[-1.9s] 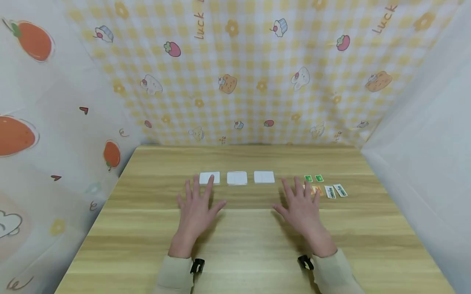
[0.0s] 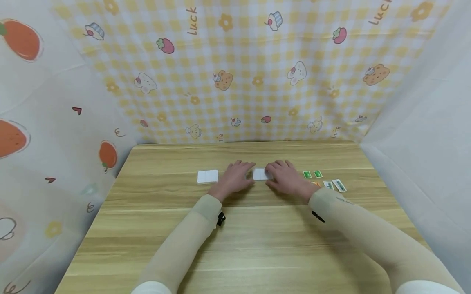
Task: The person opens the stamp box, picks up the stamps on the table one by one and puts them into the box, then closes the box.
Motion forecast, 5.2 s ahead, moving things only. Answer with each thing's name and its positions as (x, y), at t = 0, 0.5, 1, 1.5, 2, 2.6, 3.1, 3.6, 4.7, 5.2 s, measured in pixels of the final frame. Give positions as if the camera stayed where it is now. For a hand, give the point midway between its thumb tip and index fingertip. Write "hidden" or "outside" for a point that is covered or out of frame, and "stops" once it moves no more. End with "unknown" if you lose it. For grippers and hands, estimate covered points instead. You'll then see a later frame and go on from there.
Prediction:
clear plastic box lid: (262, 174) (262, 173) (262, 173) (262, 173) (262, 173) (263, 170) (263, 164) (261, 156) stops
right hand: (264, 178) (264, 177) (263, 176) (263, 175) (264, 175) (268, 171) (268, 164) (265, 157) stops

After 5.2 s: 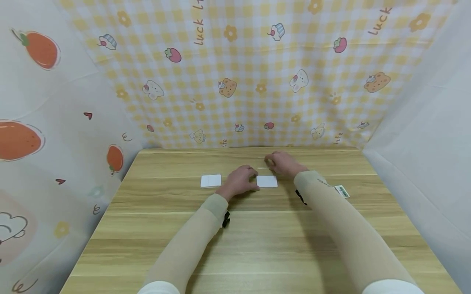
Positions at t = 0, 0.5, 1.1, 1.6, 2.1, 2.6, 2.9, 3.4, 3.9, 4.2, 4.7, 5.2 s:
left hand: (257, 183) (256, 183) (257, 183) (257, 183) (255, 178) (247, 172) (240, 173) (230, 178) stops
right hand: (265, 164) (265, 164) (264, 164) (264, 165) (263, 162) (259, 160) (253, 164) (245, 171) (238, 180) stops

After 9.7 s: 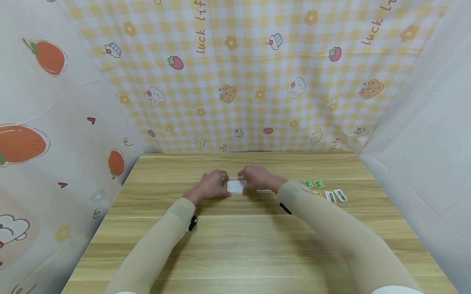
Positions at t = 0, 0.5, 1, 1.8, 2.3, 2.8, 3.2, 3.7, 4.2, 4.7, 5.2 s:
clear plastic box lid: (237, 182) (238, 175) (239, 167) stops
left hand: (227, 188) (227, 190) (228, 189) (228, 189) (227, 189) (227, 189) (227, 189) (228, 189) (228, 189) (229, 188) (220, 182)
right hand: (238, 185) (240, 176) (240, 166) (237, 165) (235, 168) (236, 170) (236, 171) (238, 171) (239, 163) (235, 162) (230, 166)

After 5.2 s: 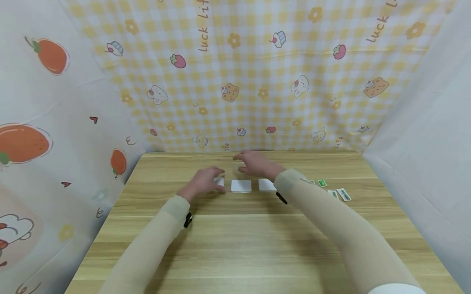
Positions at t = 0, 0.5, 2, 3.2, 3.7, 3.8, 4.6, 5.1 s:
left hand: (222, 181) (204, 183) (204, 186) stops
right hand: (233, 165) (224, 172) (214, 186) stops

